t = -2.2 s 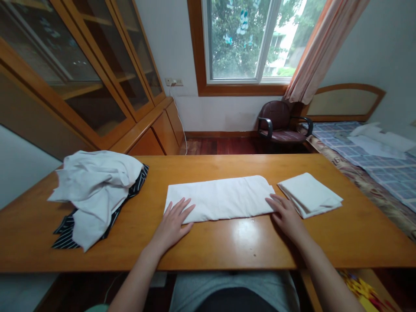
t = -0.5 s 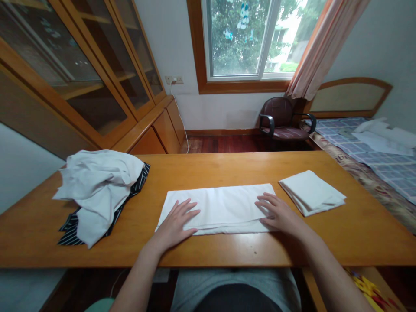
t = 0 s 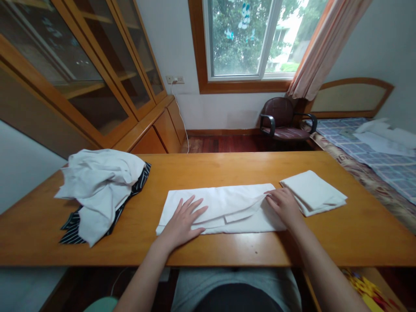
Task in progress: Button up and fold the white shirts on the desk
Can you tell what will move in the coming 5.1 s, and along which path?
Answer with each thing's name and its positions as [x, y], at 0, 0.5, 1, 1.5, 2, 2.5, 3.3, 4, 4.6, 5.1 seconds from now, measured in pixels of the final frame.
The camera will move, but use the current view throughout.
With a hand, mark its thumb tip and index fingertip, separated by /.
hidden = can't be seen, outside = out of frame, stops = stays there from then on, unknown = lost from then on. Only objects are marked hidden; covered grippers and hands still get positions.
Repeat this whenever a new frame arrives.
white button-up shirt: [222, 208] [221, 203] [210, 195] [213, 203] [234, 206] [236, 204] [228, 200] [228, 201] [232, 211] [233, 215]
left hand: [200, 228]/[208, 209] [217, 216]/[225, 202] [224, 203]/[218, 191] [201, 197]/[200, 190] [220, 210]/[219, 205] [253, 250]/[259, 241] [212, 199]/[207, 186] [202, 190]/[205, 183] [205, 197]/[205, 188] [182, 189]/[186, 184]
right hand: [268, 197]/[265, 197] [263, 213]/[258, 209] [243, 216]/[237, 210] [238, 213]/[234, 203] [243, 202]/[244, 190] [249, 197]/[242, 192] [235, 185]/[231, 185] [249, 221]/[240, 222] [254, 220]/[253, 227] [246, 221]/[238, 223]

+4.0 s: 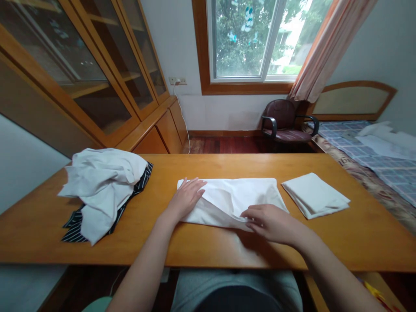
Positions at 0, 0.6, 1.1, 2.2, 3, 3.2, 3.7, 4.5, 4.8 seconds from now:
white button-up shirt: [230, 202] [234, 212] [234, 216] [230, 216] [227, 215] [226, 215] [227, 217] [226, 228] [227, 229]
left hand: [204, 191]/[207, 184] [206, 198]/[206, 189] [184, 189]/[188, 185] [217, 228]/[223, 215] [195, 206]/[195, 194] [194, 204]/[191, 190] [187, 221]/[191, 219] [177, 208]/[181, 205] [168, 180]/[167, 174]
right hand: [251, 223]/[242, 224] [255, 221]/[254, 229] [247, 223]/[240, 224] [249, 215]/[237, 202] [247, 201]/[246, 198] [244, 200]/[244, 199] [247, 203]/[246, 201] [254, 209]/[251, 212] [252, 196]/[245, 183]

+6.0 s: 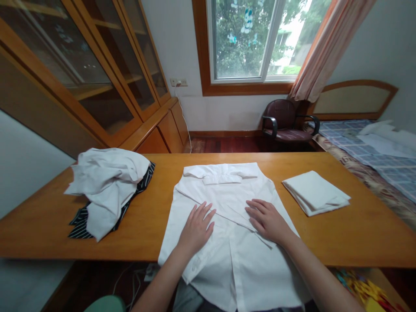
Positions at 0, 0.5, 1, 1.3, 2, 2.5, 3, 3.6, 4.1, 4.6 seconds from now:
white button-up shirt: [229, 224] [230, 228] [229, 232] [229, 231] [229, 221] [229, 221] [230, 222] [230, 222] [228, 221] [226, 219]
left hand: [212, 222]/[217, 211] [212, 237]/[217, 228] [197, 203]/[200, 195] [200, 189]/[202, 176] [228, 209]/[231, 200] [235, 207]/[236, 205] [192, 188]/[191, 190] [210, 207]/[216, 198] [209, 203]/[212, 194] [207, 202]/[210, 193]
right hand: [252, 218]/[246, 210] [257, 228]/[250, 222] [250, 200]/[244, 195] [245, 186]/[238, 177] [241, 197]/[235, 197] [254, 191]/[247, 191] [257, 192]/[250, 192] [224, 224]/[219, 219] [224, 214]/[222, 215] [314, 175]/[319, 175]

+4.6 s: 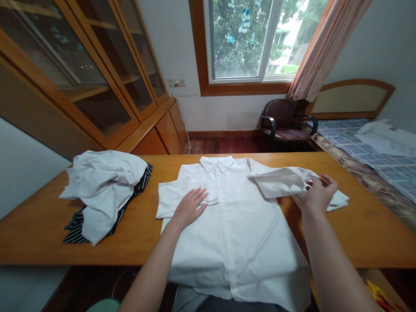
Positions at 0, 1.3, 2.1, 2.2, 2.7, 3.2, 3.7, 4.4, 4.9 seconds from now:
white button-up shirt: [225, 222] [223, 223] [222, 211] [221, 209] [222, 207] [222, 208] stops
left hand: [205, 205]/[209, 195] [208, 215]/[210, 214] [217, 178]/[219, 177] [217, 177]/[219, 177] [218, 176]/[217, 179] [217, 176]/[215, 180] [217, 177]/[216, 180] [218, 176]/[217, 178] [217, 177]/[217, 176]
right hand: [312, 176]/[318, 176] [227, 179]/[222, 175] [226, 175]/[224, 177] [225, 175]/[224, 177] [225, 173]/[223, 174] [220, 180]/[220, 181] [219, 180]/[219, 182] [220, 178]/[220, 182] [221, 179]/[222, 178]

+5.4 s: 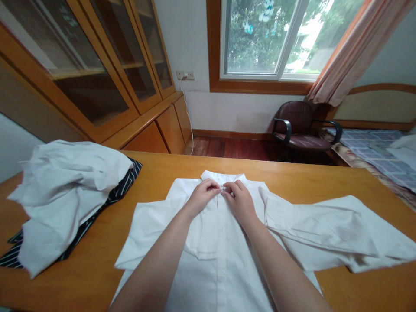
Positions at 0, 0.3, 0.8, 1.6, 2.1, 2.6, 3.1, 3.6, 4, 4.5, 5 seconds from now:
left hand: [220, 189]/[220, 190] [221, 190]/[220, 190] [215, 188]/[221, 183] [217, 191]/[220, 187] [214, 188]/[218, 186] [214, 188]/[219, 187] [228, 199]/[232, 199] [203, 243]/[210, 228] [175, 218]/[179, 215] [185, 206]/[193, 204] [225, 209]/[224, 214]
right hand: [224, 192]/[223, 188] [225, 191]/[226, 191] [230, 187]/[228, 187] [234, 194]/[231, 188] [236, 189]/[233, 190] [238, 190]/[234, 190] [240, 190]/[235, 190] [241, 188]/[237, 189] [241, 188]/[237, 188] [241, 186]/[236, 185] [240, 181]/[236, 180]

